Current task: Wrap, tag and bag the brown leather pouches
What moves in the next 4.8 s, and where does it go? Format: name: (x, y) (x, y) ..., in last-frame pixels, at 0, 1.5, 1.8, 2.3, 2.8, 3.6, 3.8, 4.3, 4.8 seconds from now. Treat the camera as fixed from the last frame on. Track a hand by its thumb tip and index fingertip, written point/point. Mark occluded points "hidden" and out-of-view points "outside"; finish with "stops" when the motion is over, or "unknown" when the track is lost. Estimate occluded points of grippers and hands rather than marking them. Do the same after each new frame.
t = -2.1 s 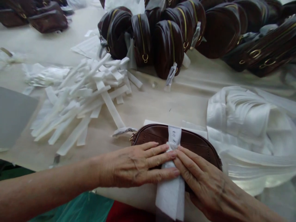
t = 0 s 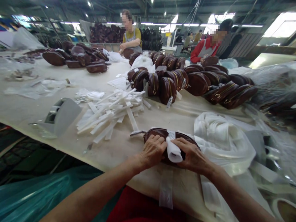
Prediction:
brown leather pouch with white wrap: (171, 147) (171, 147) (171, 147) (173, 145) (177, 146) (176, 144) (175, 148) (174, 149) (176, 149)
small translucent plastic tag: (172, 135) hidden hidden hidden hidden (175, 116) stops
left hand: (165, 153)/(164, 148) (170, 163)/(170, 150) (172, 160)/(171, 147) (173, 157)/(172, 145) (174, 140)/(171, 129) (173, 153)/(176, 146) (168, 162)/(174, 154) (164, 172)/(174, 166) (173, 159)/(182, 151)
right hand: (176, 158)/(169, 143) (177, 138)/(175, 141) (176, 138)/(176, 141) (177, 135)/(178, 140) (178, 138)/(175, 133) (184, 130)/(182, 128) (180, 135)/(179, 131) (192, 162)/(188, 155) (214, 149)/(209, 143)

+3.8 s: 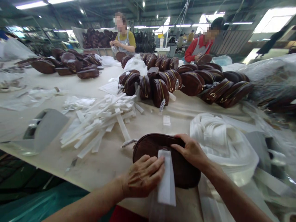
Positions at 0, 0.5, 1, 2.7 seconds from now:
brown leather pouch with white wrap: (166, 160) (162, 166) stops
left hand: (157, 179)/(165, 169) (150, 197)/(161, 189) (161, 180)/(170, 169) (190, 165)/(185, 158)
right hand: (172, 144)/(171, 139) (183, 180)/(177, 173) (209, 161)/(203, 152) (180, 157)/(175, 150)

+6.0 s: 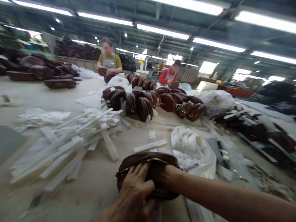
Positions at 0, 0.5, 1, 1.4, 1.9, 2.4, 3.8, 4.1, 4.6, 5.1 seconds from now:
brown leather pouch with white wrap: (148, 175) (148, 172) (152, 170) (154, 170) (154, 171) (155, 170) (169, 176) (167, 173) (173, 173) (177, 169)
left hand: (155, 197)/(152, 191) (156, 188)/(149, 184) (152, 194)/(144, 188) (151, 204)/(141, 194) (152, 205)/(148, 194) (153, 197)/(150, 178) (162, 196)/(151, 181) (161, 193)/(155, 177) (171, 193)/(163, 166) (169, 176)/(175, 145)

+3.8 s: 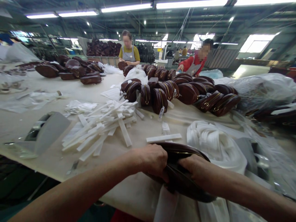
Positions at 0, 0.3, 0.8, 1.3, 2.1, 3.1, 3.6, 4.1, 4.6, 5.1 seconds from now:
brown leather pouch with white wrap: (178, 170) (176, 168) (182, 168) (187, 166) (163, 174) (165, 177) (171, 172) (164, 173) (159, 173) (159, 171)
left hand: (167, 187)/(158, 171) (167, 184)/(163, 168) (177, 188)/(172, 159) (178, 170)/(189, 140) (161, 166)/(160, 154) (160, 168)/(163, 157) (166, 171)/(181, 153) (157, 179)/(161, 158) (157, 165)/(157, 159) (165, 163)/(165, 153)
right hand: (183, 176)/(181, 180) (183, 171)/(182, 176) (195, 168)/(183, 162) (194, 160)/(185, 157) (205, 192)/(202, 197) (195, 163)/(202, 167) (178, 163)/(183, 168) (171, 153)/(177, 160) (152, 153)/(151, 153) (162, 154)/(159, 146)

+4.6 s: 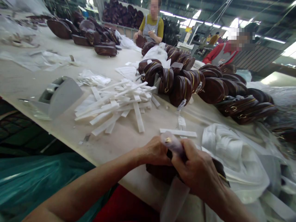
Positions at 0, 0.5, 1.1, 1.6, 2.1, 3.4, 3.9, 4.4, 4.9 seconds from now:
brown leather pouch with white wrap: (180, 171) (183, 170) (182, 167) (190, 169) (189, 166) (183, 163) (181, 160) (179, 164) (179, 167)
left hand: (176, 162)/(175, 155) (192, 165)/(189, 152) (165, 146)/(162, 148) (168, 166)/(163, 157) (190, 157)/(189, 147) (181, 142)/(175, 142) (181, 141)/(175, 140) (184, 137)/(175, 139) (183, 139)/(177, 142)
right hand: (178, 150)/(177, 149) (190, 153)/(186, 144) (191, 150)/(182, 141) (199, 140)/(191, 136) (206, 164)/(204, 153) (189, 183)/(181, 167) (183, 175)/(173, 162) (184, 185)/(177, 167) (198, 144)/(195, 139)

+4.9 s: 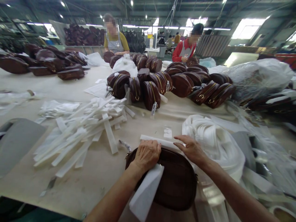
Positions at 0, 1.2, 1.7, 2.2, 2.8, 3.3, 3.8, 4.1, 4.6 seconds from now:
brown leather pouch with white wrap: (161, 177) (164, 175) (163, 177) (162, 178) (172, 177) (171, 173) (171, 173) (169, 174) (167, 177)
small translucent plastic tag: (168, 133) (168, 133) (168, 133) (168, 133) (164, 134) (174, 133) (169, 158) stops
left hand: (160, 145)/(157, 149) (162, 147)/(158, 147) (163, 147)/(158, 151) (165, 148)/(159, 150) (169, 142)/(167, 146) (161, 142)/(162, 141) (161, 140)/(162, 140) (161, 153)/(165, 149) (163, 193)/(173, 186)
right hand: (175, 144)/(172, 139) (164, 149)/(165, 150) (170, 155)/(165, 150) (171, 143)/(172, 143) (170, 141)/(172, 141) (172, 144)/(169, 142) (175, 158)/(165, 155) (175, 158)/(165, 155) (172, 159)/(164, 158)

